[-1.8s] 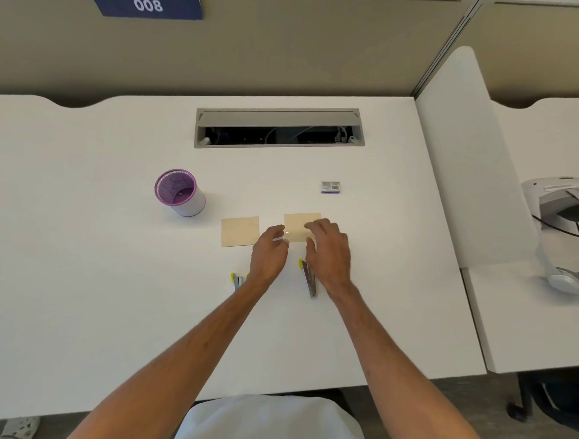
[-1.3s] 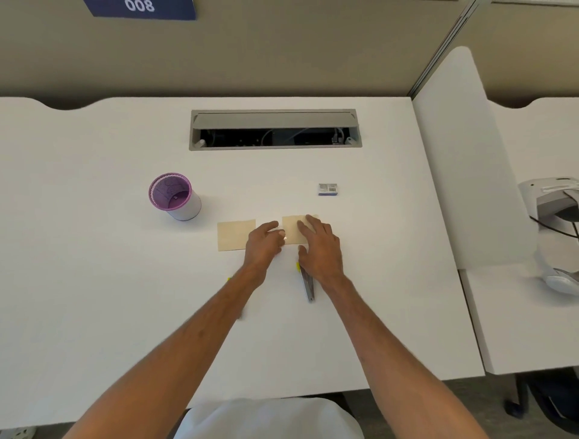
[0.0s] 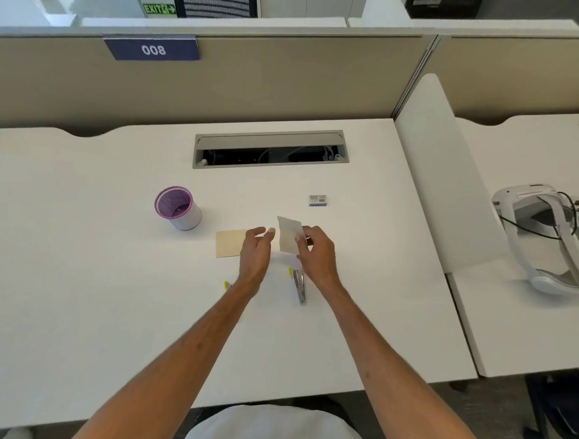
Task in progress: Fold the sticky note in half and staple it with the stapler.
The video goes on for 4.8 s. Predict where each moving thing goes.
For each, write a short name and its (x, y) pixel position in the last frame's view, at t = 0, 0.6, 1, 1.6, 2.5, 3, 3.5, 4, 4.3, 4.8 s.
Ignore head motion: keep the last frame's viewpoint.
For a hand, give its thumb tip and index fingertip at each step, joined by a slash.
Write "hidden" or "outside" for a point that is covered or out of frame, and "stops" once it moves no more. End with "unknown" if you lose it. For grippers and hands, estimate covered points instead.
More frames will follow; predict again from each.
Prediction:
pale yellow sticky note: (290, 235) (293, 245) (298, 255) (293, 253) (286, 253) (292, 251) (282, 245) stops
metal stapler with yellow tips: (299, 284) (299, 284) (299, 284) (299, 284) (299, 284) (299, 284) (299, 284) (299, 274) (297, 277) (287, 274)
left hand: (270, 229)/(266, 229) (287, 251)/(288, 243) (284, 236)/(307, 257) (293, 246)/(295, 251) (287, 247)/(286, 252) (280, 240)/(289, 248) (276, 241)/(276, 244) (276, 244)/(272, 245) (275, 244)/(273, 244) (279, 245)/(278, 243)
right hand: (302, 238)/(298, 235) (308, 247)/(304, 241) (316, 248)/(299, 244) (303, 239)/(302, 254) (298, 243)/(296, 255) (301, 237)/(300, 248) (316, 242)/(314, 255) (293, 269)/(311, 268) (293, 261)/(297, 270) (283, 258)/(281, 262)

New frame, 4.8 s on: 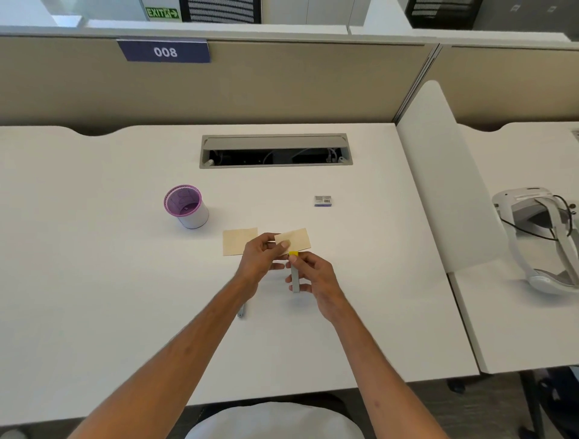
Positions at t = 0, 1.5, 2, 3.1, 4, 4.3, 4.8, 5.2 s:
metal stapler with yellow tips: (295, 272) (294, 263) (288, 269) (303, 276) (304, 284) stops
left hand: (288, 243)/(286, 241) (278, 235)/(283, 237) (272, 236)/(277, 238) (271, 237)/(275, 241) (269, 220)/(281, 227) (272, 221)/(278, 234) (271, 227)/(275, 236) (271, 229)/(275, 235)
right hand: (291, 255)/(289, 259) (291, 244)/(287, 247) (285, 252)/(283, 253) (294, 270)/(316, 274) (303, 234)/(299, 232) (305, 227)/(303, 239) (302, 225)/(294, 236) (307, 246)/(290, 230)

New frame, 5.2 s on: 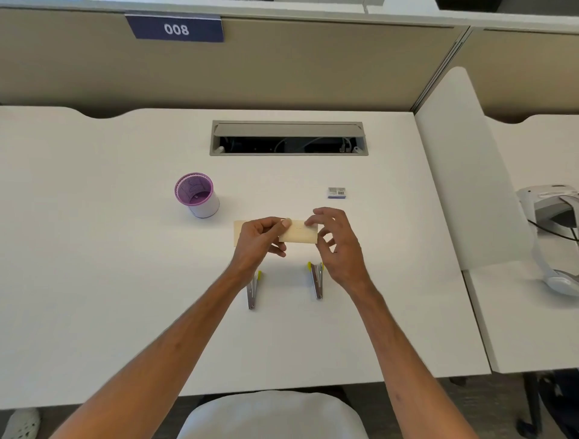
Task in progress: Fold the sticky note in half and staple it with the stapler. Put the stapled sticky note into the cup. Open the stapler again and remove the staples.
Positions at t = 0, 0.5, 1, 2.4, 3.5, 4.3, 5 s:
pale yellow sticky note: (299, 232) (279, 228) (199, 186) (199, 195) stops
metal stapler with yellow tips: (253, 290) (253, 290) (253, 290) (253, 290) (252, 273) (243, 275) (226, 264)
left hand: (286, 222)/(290, 228) (232, 243)/(238, 244) (211, 255)/(204, 235) (217, 266)/(221, 249) (243, 258)/(254, 267) (241, 264)/(249, 271) (218, 234)/(236, 239)
right hand: (324, 240)/(307, 224) (293, 229)/(290, 227) (212, 182)/(211, 180) (254, 274)/(256, 261) (251, 274)/(252, 262) (239, 259)/(250, 263) (230, 279)/(237, 273)

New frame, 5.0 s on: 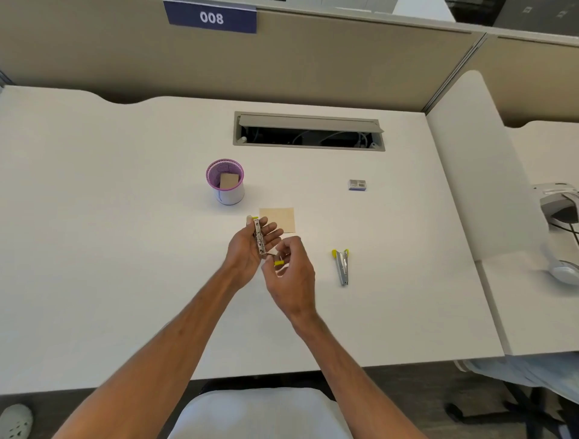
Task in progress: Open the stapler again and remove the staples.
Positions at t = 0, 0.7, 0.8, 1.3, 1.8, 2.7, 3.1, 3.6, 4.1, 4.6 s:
metal stapler with yellow tips: (262, 246) (267, 249) (268, 253) (266, 261) (265, 265) (269, 265) stops
left hand: (252, 218)/(269, 223) (259, 224)/(276, 223) (261, 224)/(277, 224) (260, 226)/(277, 231) (256, 233)/(271, 237) (263, 233)/(278, 237) (268, 235)/(279, 229) (267, 233)/(284, 237) (268, 232)/(285, 238) (267, 237)/(286, 254)
right hand: (270, 259)/(279, 253) (266, 272)/(274, 261) (271, 261)/(275, 250) (270, 238)/(265, 226) (265, 242)/(263, 234) (272, 251)/(266, 245) (274, 258)/(267, 254) (281, 237)/(279, 244) (274, 234)/(273, 244) (273, 247)/(276, 247)

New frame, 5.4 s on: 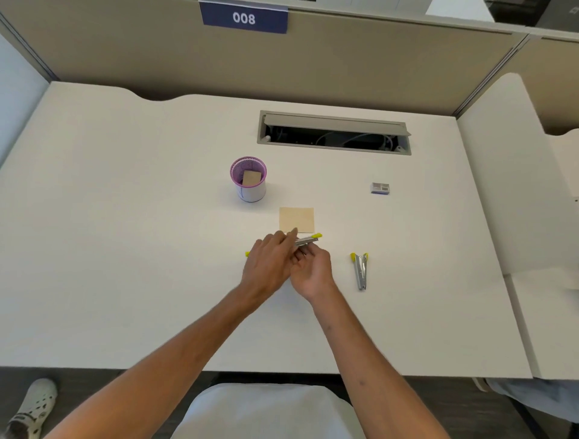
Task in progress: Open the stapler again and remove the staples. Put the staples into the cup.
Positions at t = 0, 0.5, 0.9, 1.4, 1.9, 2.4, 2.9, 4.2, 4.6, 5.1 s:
metal stapler with yellow tips: (291, 243) (295, 247) (294, 250) (278, 257) (284, 260) (294, 268) (297, 272) (289, 276) stops
left hand: (286, 251)/(291, 229) (278, 256)/(305, 231) (281, 259)/(300, 237) (274, 248)/(287, 252) (284, 267)/(282, 261) (284, 268)/(290, 262) (286, 271)/(289, 266) (260, 245)/(259, 229) (258, 245)/(259, 229) (273, 224)/(279, 217)
right hand: (303, 246)/(291, 240) (311, 251)/(303, 242) (305, 255)/(296, 246) (317, 255)/(309, 251) (332, 262)/(323, 246) (316, 272)/(313, 268) (317, 277)/(314, 271) (253, 169)/(253, 170) (268, 171)/(264, 173) (312, 222)/(307, 223)

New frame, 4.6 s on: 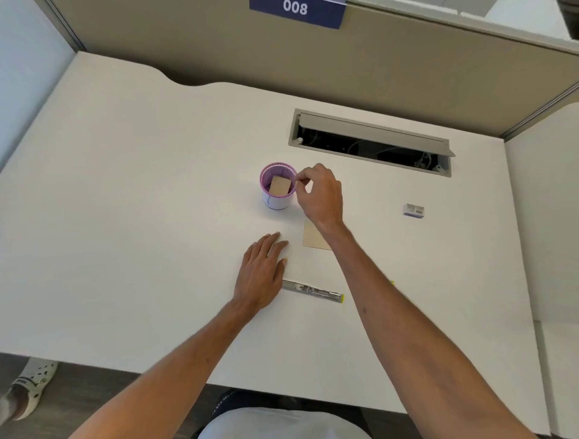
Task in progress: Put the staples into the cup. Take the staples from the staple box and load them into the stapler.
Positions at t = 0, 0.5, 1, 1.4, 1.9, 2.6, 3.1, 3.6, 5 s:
small white and blue staple box: (413, 211) (413, 211) (413, 211) (416, 210) (409, 218) (349, 245) (320, 253) (309, 256) (308, 251)
left hand: (281, 259)/(283, 241) (300, 239)/(307, 232) (381, 233)/(386, 226) (397, 221)/(399, 212) (399, 214)/(395, 209) (344, 237)/(332, 242) (320, 248)/(303, 250) (306, 247)/(294, 251) (300, 247)/(301, 250)
right hand: (303, 184)/(298, 185) (342, 243)/(336, 243) (429, 234)/(425, 223) (426, 222)/(427, 203) (419, 227)/(418, 216) (354, 254)/(355, 241) (325, 266)/(328, 246) (322, 263)/(324, 256) (321, 255)/(326, 257)

